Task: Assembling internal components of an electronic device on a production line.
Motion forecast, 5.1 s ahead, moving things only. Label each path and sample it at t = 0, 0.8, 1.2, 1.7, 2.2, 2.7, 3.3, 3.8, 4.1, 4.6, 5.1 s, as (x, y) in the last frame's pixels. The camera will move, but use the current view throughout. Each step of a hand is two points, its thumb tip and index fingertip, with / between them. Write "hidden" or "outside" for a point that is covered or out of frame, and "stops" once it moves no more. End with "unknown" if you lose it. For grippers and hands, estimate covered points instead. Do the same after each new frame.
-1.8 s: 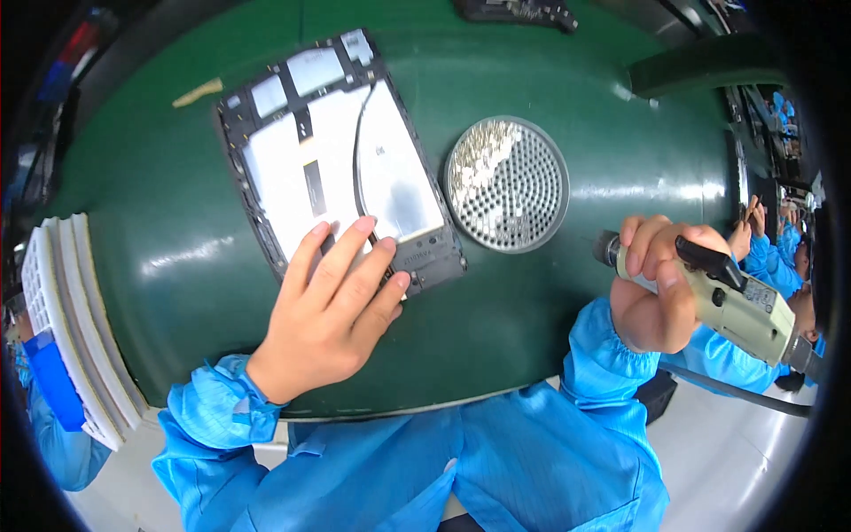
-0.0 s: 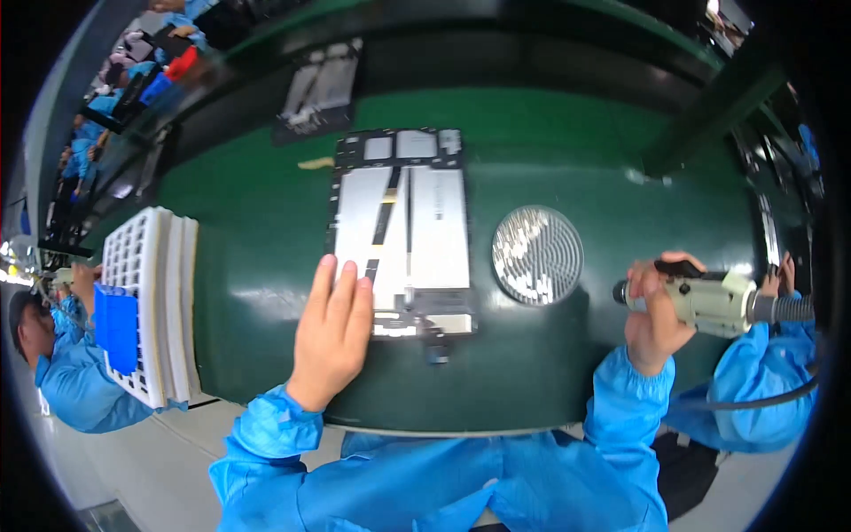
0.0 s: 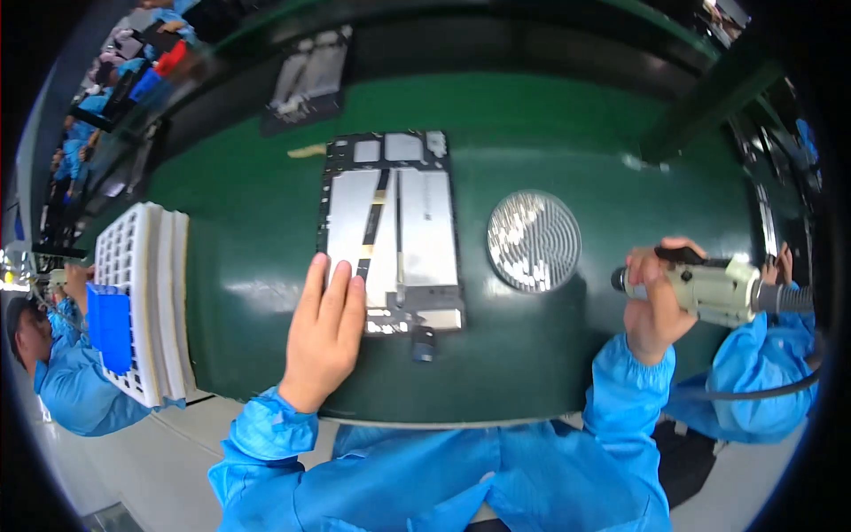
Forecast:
pale green electric screwdriver: (705, 291) (698, 287) (694, 284) (690, 280) (646, 267) (613, 263) (611, 264) (559, 288) (535, 286) (532, 290) (615, 272)
open tablet chassis with silver battery: (390, 229) (397, 244) (397, 240) (398, 232) (413, 228) (411, 236) (412, 235) (418, 235) stops
left hand: (348, 306)/(369, 268) (427, 345)/(443, 330) (433, 337)/(443, 321) (418, 340)/(437, 323) (450, 334)/(475, 312) (449, 330)/(474, 314) (450, 331)/(473, 313) (459, 327)/(475, 308) (466, 327)/(474, 306) (467, 327)/(475, 306) (454, 331)/(474, 309)

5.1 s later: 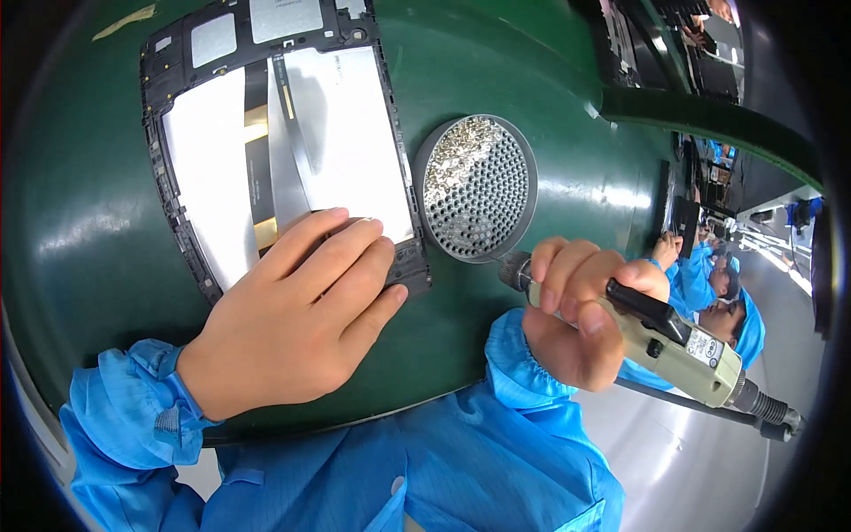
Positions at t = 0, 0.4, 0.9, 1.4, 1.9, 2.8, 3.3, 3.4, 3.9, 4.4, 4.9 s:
pale green electric screwdriver: (654, 339) (648, 331) (652, 389) (557, 459) (565, 461) (672, 299) (672, 291) (670, 288) (661, 224) (652, 215) (648, 209)
open tablet chassis with silver battery: (282, 146) (279, 147) (285, 148) (295, 158) (293, 142) (287, 131) (275, 137) (273, 135) outside hidden hidden
open tablet chassis with silver battery: hidden hidden hidden hidden hidden (656, 43) (656, 43) (656, 43) (656, 43) outside outside
left hand: (354, 322)/(385, 293) (349, 325)/(382, 297) (349, 323)/(359, 300) (347, 329)/(340, 317) (350, 326)/(348, 310) (352, 312)/(363, 305) (317, 349)/(342, 326) (327, 337)/(357, 311) outside (520, 33)/outside outside
right hand: (601, 320)/(650, 265) (580, 318)/(624, 259) (612, 389)/(683, 331) (459, 434)/(534, 401) (436, 407)/(491, 389) (629, 270)/(660, 237) (637, 264)/(660, 226) (643, 260)/(662, 222) (631, 213)/(650, 171) (621, 205)/(643, 171) (619, 205)/(637, 169)

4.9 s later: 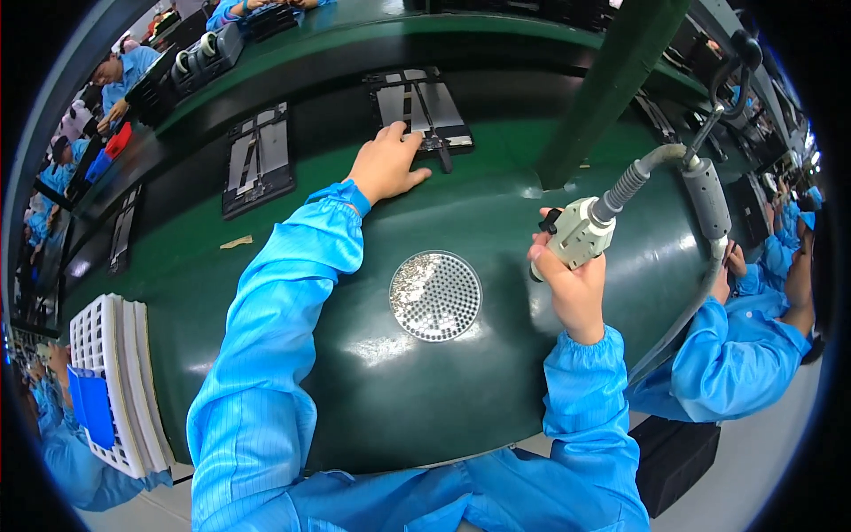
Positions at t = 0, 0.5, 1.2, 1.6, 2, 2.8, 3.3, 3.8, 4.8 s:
pale green electric screwdriver: (574, 237) (570, 242) (581, 244) (572, 250) (573, 254) (548, 304) (437, 297) (427, 295) (392, 357)
open tablet chassis with silver battery: (418, 112) (414, 104) (293, 330) (294, 336) (296, 334) (318, 305) (334, 298) stops
left hand: (420, 166)/(419, 134) (411, 141)/(418, 115) (304, 403)/(312, 371) (345, 421)/(352, 408) (367, 404)/(366, 389) (370, 400)/(384, 375) (379, 389)/(397, 370) stops
right hand: (535, 254)/(546, 215) (531, 259)/(541, 219) (537, 255)/(542, 212) (530, 262)/(535, 219) (529, 268)/(534, 221) (514, 305)/(516, 245) (437, 319)/(422, 265) (430, 310)/(415, 265) (395, 374)/(392, 337)

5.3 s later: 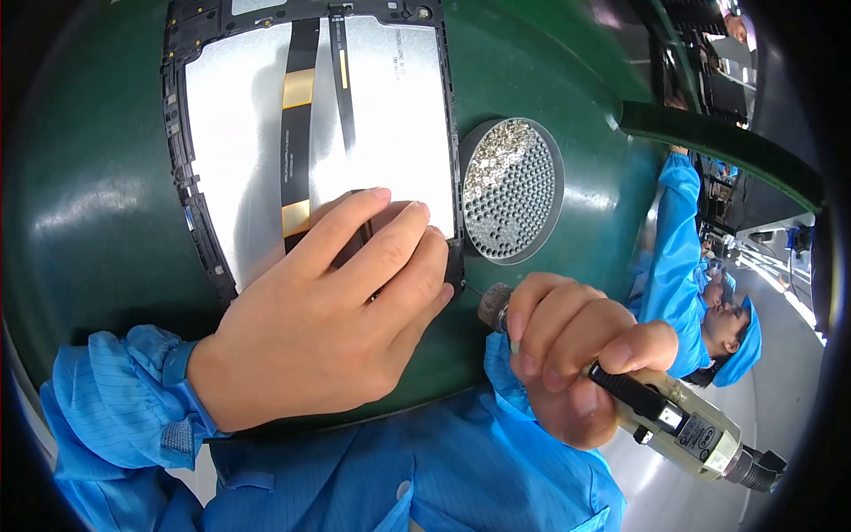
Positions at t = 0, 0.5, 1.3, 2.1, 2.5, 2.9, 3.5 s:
pale green electric screwdriver: (645, 406) (684, 306) (687, 332) (596, 476) (674, 427) (678, 334) (672, 325)
open tablet chassis with silver battery: (315, 129) (323, 124) (324, 126) (324, 129) (325, 124) (334, 136) (362, 148)
left hand: (406, 321)/(423, 287) (399, 318)/(429, 284) (377, 323)/(389, 297) (386, 315)/(388, 299) (392, 312)/(397, 299) (388, 307)/(405, 303) (363, 323)/(377, 315)
right hand: (580, 399)/(618, 357) (633, 294)/(672, 226) (634, 330)/(681, 257) (505, 444)/(562, 416) (611, 406)/(673, 363) (642, 309)/(674, 273) (640, 300)/(666, 266)

